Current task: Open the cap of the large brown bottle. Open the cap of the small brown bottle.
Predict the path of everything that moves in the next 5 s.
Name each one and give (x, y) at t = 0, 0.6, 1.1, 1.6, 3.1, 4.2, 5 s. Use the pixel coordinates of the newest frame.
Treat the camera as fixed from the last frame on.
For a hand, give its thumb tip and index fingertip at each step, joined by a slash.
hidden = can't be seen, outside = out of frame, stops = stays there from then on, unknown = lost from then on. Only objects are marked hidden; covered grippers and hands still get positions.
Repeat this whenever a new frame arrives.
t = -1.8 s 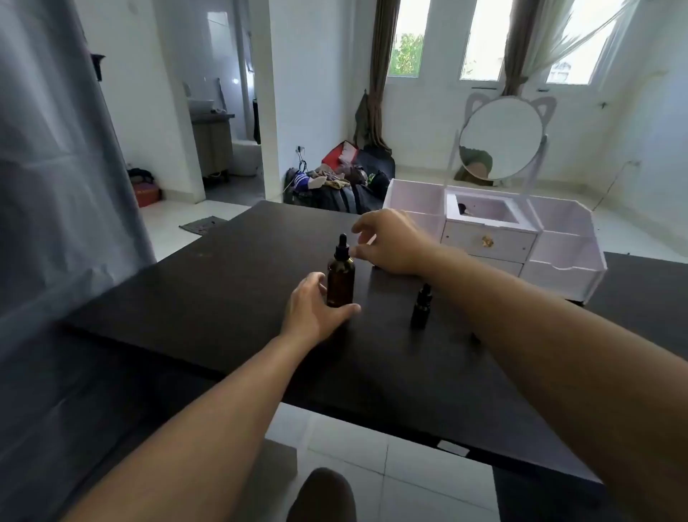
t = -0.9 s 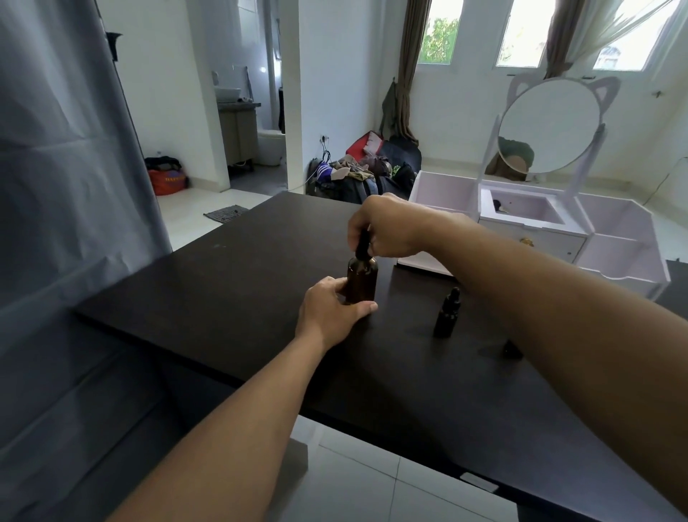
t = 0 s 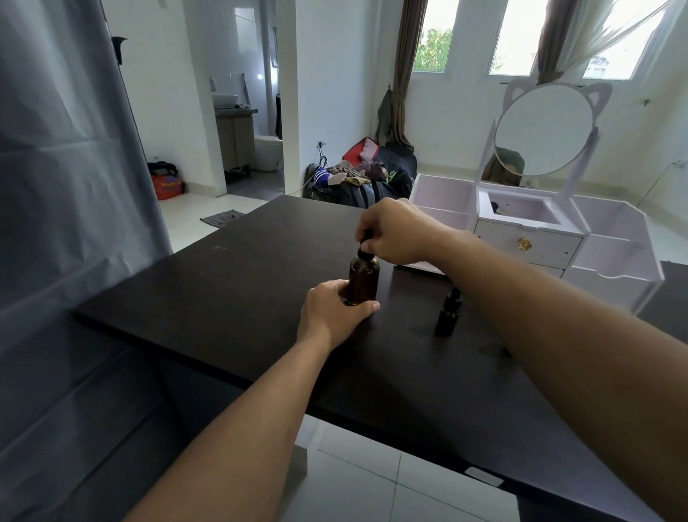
small brown bottle: (447, 321) (447, 321) (447, 321) (447, 321) (447, 325) (396, 332) (397, 331)
small black dropper cap with glass pipette: (454, 299) (454, 299) (454, 299) (454, 299) (453, 302) (402, 310) (404, 306)
left hand: (379, 301)/(364, 292) (379, 301)/(365, 296) (378, 301)/(363, 292) (379, 302)/(364, 293) (435, 338)/(415, 323) (411, 337)/(393, 325) (410, 336)/(395, 326)
right hand: (366, 240)/(357, 240) (375, 246)/(349, 235) (375, 246)/(348, 237) (374, 236)/(352, 227) (455, 300)/(445, 294) (408, 307)/(390, 296) (395, 309)/(393, 301)

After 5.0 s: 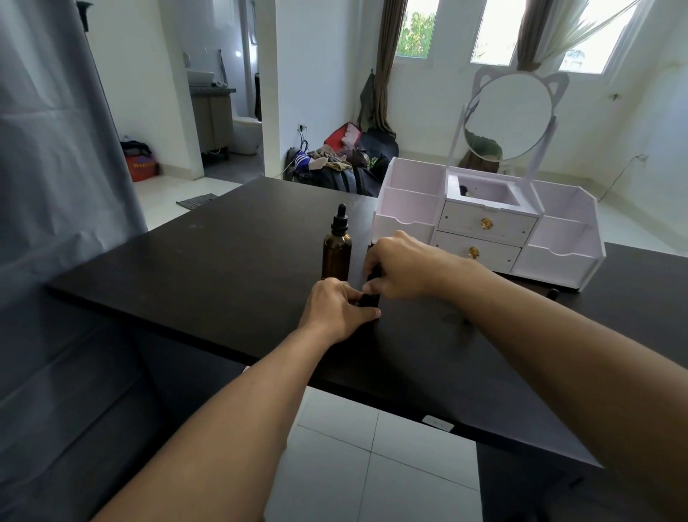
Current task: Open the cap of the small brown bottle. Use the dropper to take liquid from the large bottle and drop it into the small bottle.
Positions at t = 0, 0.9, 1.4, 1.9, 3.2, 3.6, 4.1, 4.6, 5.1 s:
small black dropper cap with glass pipette: (374, 280) (372, 284) (370, 281) (370, 263) (380, 282) (376, 286) stops
left hand: (380, 307)/(367, 299) (379, 307)/(366, 299) (376, 308)/(364, 299) (373, 308)/(367, 301) (378, 309)/(364, 295) (373, 304)/(356, 288) stops
right hand: (366, 282)/(365, 276) (378, 279)/(360, 279) (375, 280)/(356, 272) (382, 264)/(358, 265) (371, 291)/(376, 269) (360, 225)/(362, 221) (335, 202)/(333, 208) stops

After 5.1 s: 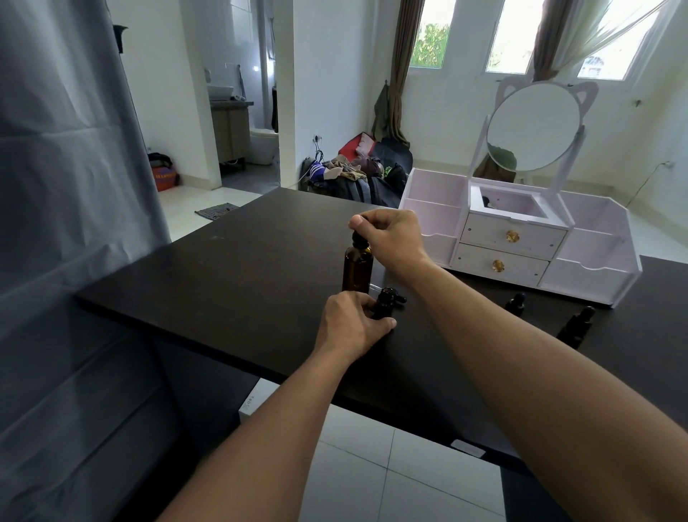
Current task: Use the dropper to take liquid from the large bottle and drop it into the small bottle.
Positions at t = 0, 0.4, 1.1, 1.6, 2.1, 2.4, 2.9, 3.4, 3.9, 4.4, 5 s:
large black dropper cap with glass pipette: (360, 238) (361, 222) (391, 204) (397, 226) (394, 241) (395, 242) (390, 169) (364, 210) (361, 227) (363, 218) (400, 202)
right hand: (354, 217)/(352, 220) (357, 203)/(354, 207) (386, 180)/(380, 192) (393, 203)/(386, 213) (388, 221)/(383, 229) (388, 221)/(382, 229) (392, 146)/(384, 156) (358, 189)/(353, 199) (357, 208)/(350, 216) (358, 198)/(353, 205) (394, 178)/(389, 189)

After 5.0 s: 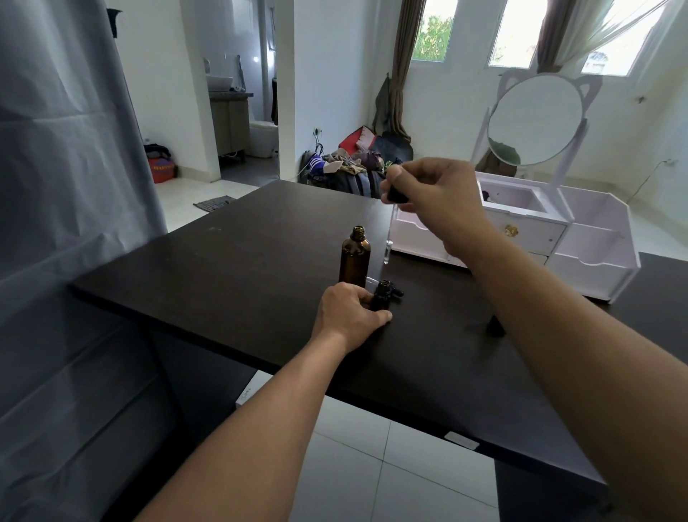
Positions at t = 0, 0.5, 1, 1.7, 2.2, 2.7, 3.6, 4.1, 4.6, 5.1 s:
large black dropper cap with glass pipette: (398, 194) (393, 222) (390, 233) (384, 161) (375, 167) (359, 216) (358, 218) (386, 151) (396, 217) (397, 223)
right hand: (392, 169)/(386, 181) (388, 200)/(381, 208) (384, 212)/(377, 220) (384, 135)/(376, 144) (372, 142)/(365, 152) (357, 195)/(348, 202) (355, 198)/(347, 203) (387, 126)/(377, 134) (395, 194)/(387, 199) (396, 201)/(386, 208)

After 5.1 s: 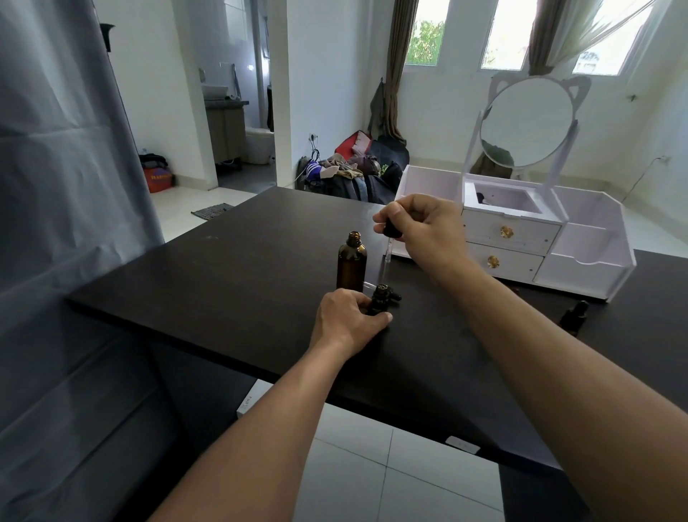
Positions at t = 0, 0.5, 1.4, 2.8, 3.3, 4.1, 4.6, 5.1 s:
large black dropper cap with glass pipette: (392, 228) (391, 204) (358, 201) (390, 189) (390, 226) (390, 215) (376, 159) (368, 167)
right hand: (391, 206)/(381, 213) (388, 180)/(380, 187) (355, 181)/(347, 186) (384, 163)/(379, 173) (383, 204)/(379, 209) (384, 192)/(380, 200) (374, 132)/(368, 140) (365, 143)/(359, 153)

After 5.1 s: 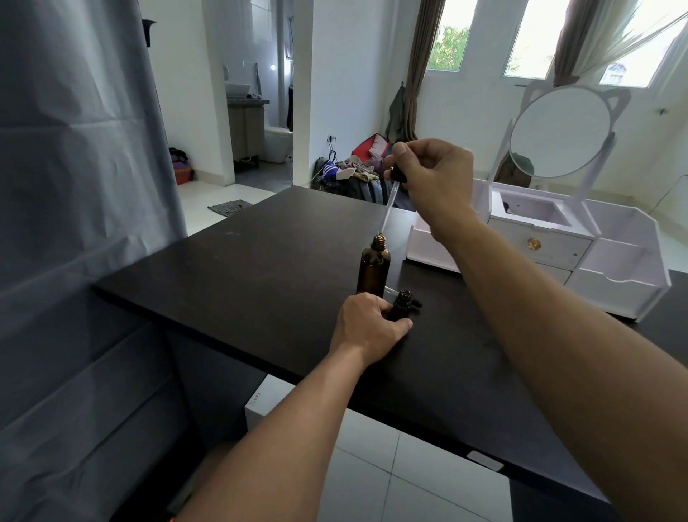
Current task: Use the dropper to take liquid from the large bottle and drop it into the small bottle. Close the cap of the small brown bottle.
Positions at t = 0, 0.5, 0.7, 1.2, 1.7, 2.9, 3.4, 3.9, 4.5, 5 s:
large black dropper cap with glass pipette: (399, 172) (386, 212) (386, 214) (391, 197) (420, 200) (424, 219) (400, 175) (395, 187) (378, 240) (379, 237)
right hand: (397, 148)/(390, 158) (383, 190)/(374, 199) (384, 193)/(374, 202) (390, 175)/(382, 182) (417, 175)/(411, 182) (422, 193)/(416, 201) (399, 147)/(392, 155) (395, 161)/(389, 167) (372, 220)/(371, 222) (408, 276)/(407, 268)

